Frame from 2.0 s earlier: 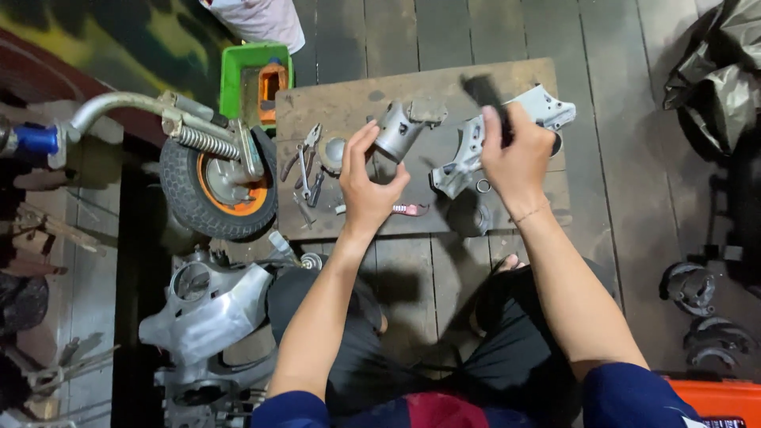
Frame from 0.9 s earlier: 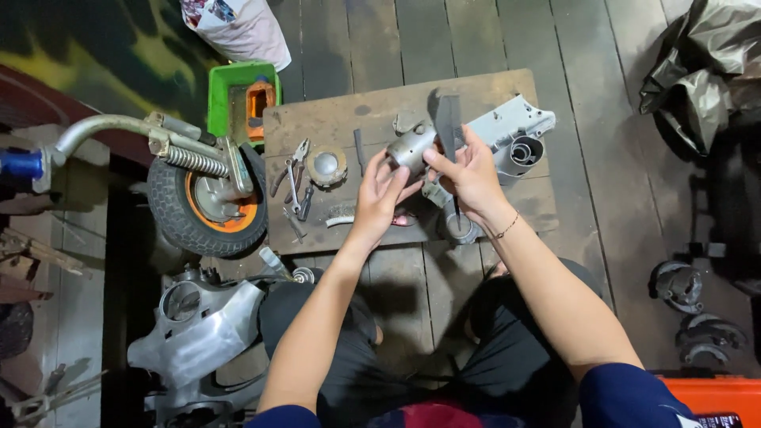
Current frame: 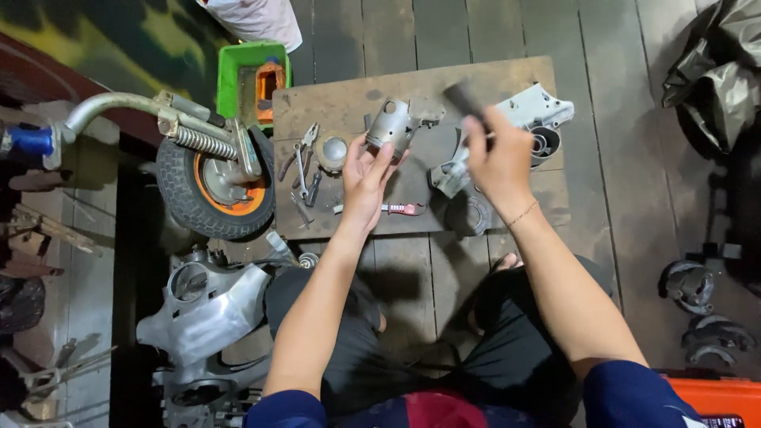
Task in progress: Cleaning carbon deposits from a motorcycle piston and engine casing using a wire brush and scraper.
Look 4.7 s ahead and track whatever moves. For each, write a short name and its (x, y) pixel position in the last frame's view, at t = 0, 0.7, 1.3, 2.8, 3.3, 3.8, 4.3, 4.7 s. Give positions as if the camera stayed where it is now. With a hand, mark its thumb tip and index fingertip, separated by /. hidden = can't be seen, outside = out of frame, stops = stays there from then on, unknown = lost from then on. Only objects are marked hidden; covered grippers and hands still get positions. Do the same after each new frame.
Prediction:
silver metal piston: (390, 127) (394, 129) (401, 134) (388, 122) (392, 134) (364, 171) (355, 167) (365, 166)
black flat brush: (467, 106) (471, 108) (460, 125) (452, 114) (513, 77) (472, 100) (397, 180) (389, 197)
left hand: (391, 146)/(377, 129) (410, 159)/(373, 122) (404, 161)/(391, 129) (400, 153)/(364, 122) (380, 155)/(385, 123) (338, 137)/(393, 156) (330, 134)/(376, 143) (341, 139)/(374, 144)
right hand: (470, 119)/(474, 130) (463, 122)/(468, 137) (451, 132)/(458, 145) (462, 129)/(462, 128) (512, 95)/(510, 98) (477, 114)/(474, 117) (414, 189)/(414, 184) (413, 199)/(405, 198)

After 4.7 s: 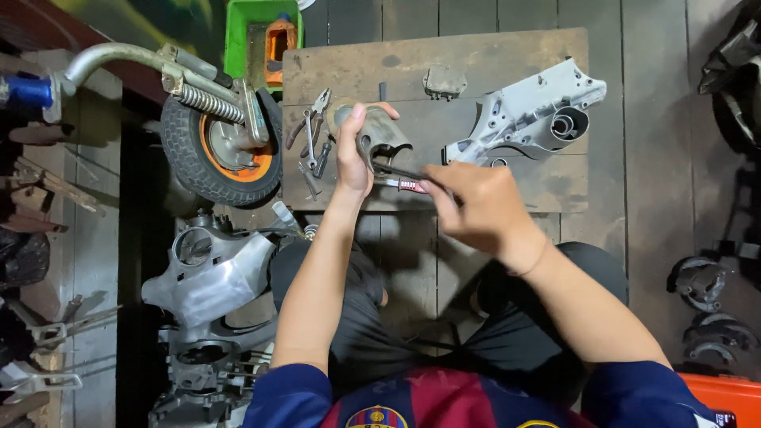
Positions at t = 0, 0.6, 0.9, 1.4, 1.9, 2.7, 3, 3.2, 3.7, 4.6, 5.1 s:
silver metal piston: (382, 138) (375, 133) (365, 129) (370, 128) (368, 134) (385, 127) (392, 129) (400, 130) (398, 108) (394, 101) (398, 111)
black flat brush: (407, 174) (418, 165) (415, 141) (432, 126) (454, 124) (440, 109) (443, 104) (439, 118) (467, 90) (448, 112) (471, 92)
left hand: (358, 107)/(393, 115) (346, 102)/(382, 106) (337, 101)/(379, 102) (333, 103)/(374, 94) (328, 105)/(371, 89) (359, 106)/(385, 109) (369, 110)/(388, 108) (371, 111)/(374, 104) (379, 106)/(378, 97) (423, 127)/(372, 92) (414, 126)/(381, 92)
right hand: (432, 178)/(424, 176) (440, 166)/(436, 165) (444, 154)/(429, 150) (464, 135)/(453, 131) (469, 133)/(467, 133) (486, 128)/(463, 114) (478, 124)/(466, 114) (473, 128)/(460, 124) (487, 109)/(486, 99) (465, 126)/(470, 119) (489, 113)/(490, 106)

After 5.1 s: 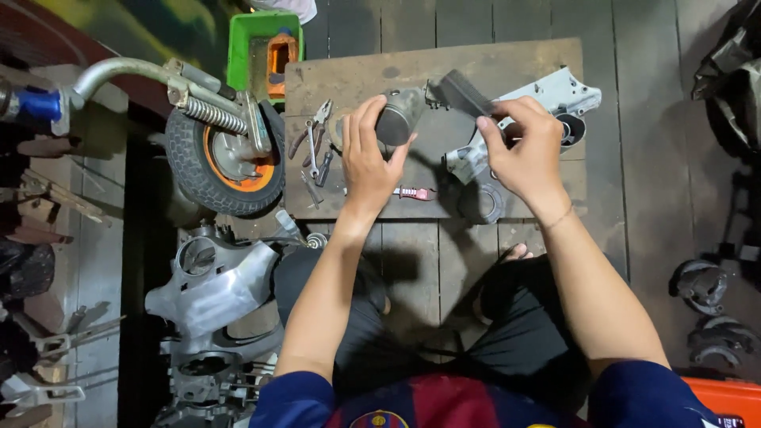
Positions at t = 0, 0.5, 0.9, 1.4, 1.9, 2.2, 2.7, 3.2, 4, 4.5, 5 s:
silver metal piston: (400, 118) (399, 132) (399, 132) (397, 131) (428, 154) (418, 148) (421, 162) stops
black flat brush: (470, 99) (461, 101) (458, 104) (447, 130) (447, 116) (466, 103) (458, 110) (456, 110) (460, 109) (465, 106) (466, 105)
left hand: (415, 132)/(383, 100) (415, 141)/(393, 108) (424, 138)/(391, 101) (421, 141)/(380, 101) (431, 162)/(428, 119) (448, 170)/(420, 112) (449, 186)/(437, 129) (450, 188)/(439, 137) (446, 187)/(433, 138) stops
right hand: (488, 119)/(489, 111) (483, 118)/(484, 117) (481, 120)/(480, 121) (473, 146)/(480, 141) (422, 177)/(435, 135) (435, 169)/(445, 125) (449, 173)/(448, 136) (446, 174)/(448, 149) (445, 178)/(445, 138) (442, 187)/(444, 130) (441, 175)/(446, 128)

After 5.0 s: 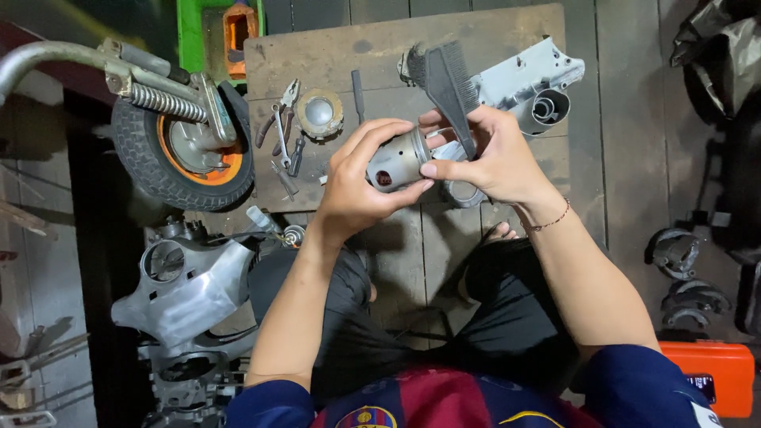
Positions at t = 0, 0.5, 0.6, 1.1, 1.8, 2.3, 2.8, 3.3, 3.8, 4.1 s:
black flat brush: (447, 90) (442, 96) (442, 97) (446, 91) (448, 97) (448, 107) (447, 112) (440, 110) (443, 110) (432, 117)
right hand: (422, 171)/(426, 116) (422, 148)/(429, 133) (425, 150)/(430, 136) (423, 151)/(427, 127) (432, 165)/(434, 133) (430, 193)/(425, 133) (427, 189)/(424, 133) (433, 189)/(429, 136) (425, 189)/(429, 136) (430, 192)/(432, 134)

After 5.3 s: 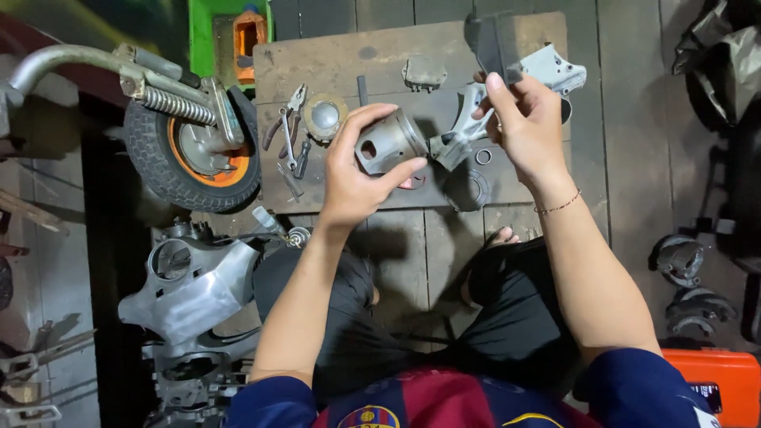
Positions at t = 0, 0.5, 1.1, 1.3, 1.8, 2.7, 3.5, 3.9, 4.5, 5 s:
silver metal piston: (391, 141) (380, 134) (367, 130) (379, 131) (388, 136) (407, 147) (407, 156) (407, 158) (405, 162) (403, 135)
black flat brush: (493, 50) (436, 183) stops
left hand: (421, 159)/(392, 110) (406, 140)/(368, 107) (408, 143)/(351, 109) (407, 146)/(361, 126) (413, 149)/(368, 108) (435, 173)/(401, 110) (433, 182)/(416, 124) (431, 184)/(419, 134) (424, 186)/(417, 134) (379, 141)/(387, 117)
right hand: (491, 76)/(474, 83) (442, 174)/(442, 143) (427, 103)/(425, 93) (419, 133)/(420, 127) (426, 130)/(429, 115) (435, 168)/(429, 76) (435, 186)/(423, 121) (433, 188)/(425, 127) (428, 195)/(424, 135) (440, 135)/(439, 123)

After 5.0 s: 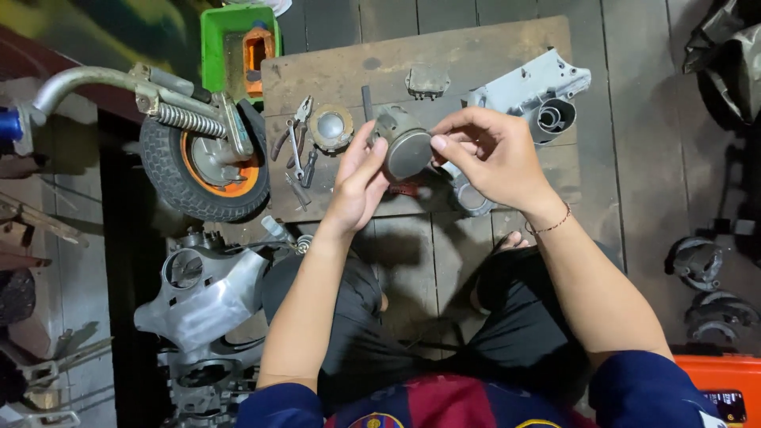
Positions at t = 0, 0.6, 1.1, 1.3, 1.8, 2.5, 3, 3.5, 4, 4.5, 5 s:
silver metal piston: (402, 143) (406, 153) (403, 161) (403, 162) (409, 172) (421, 181) (413, 160) (403, 147) (398, 141) (392, 161) (385, 160)
left hand: (379, 149)/(387, 125) (381, 150)/(402, 127) (357, 137)/(400, 128) (353, 152)/(407, 116) (418, 199)/(415, 133) (423, 202)/(425, 148) (425, 176)/(419, 125) (422, 158)/(402, 117) (424, 165)/(371, 104) (381, 142)/(387, 133) (402, 152)/(376, 130)
right hand: (438, 141)/(436, 130) (423, 166)/(422, 130) (411, 185)/(413, 138) (409, 185)/(415, 134) (408, 202)/(418, 151) (419, 202)/(437, 166) (411, 187)/(437, 150) (412, 168)/(423, 131) (419, 158)/(425, 127) (402, 188)/(417, 140) (405, 186)/(417, 145)

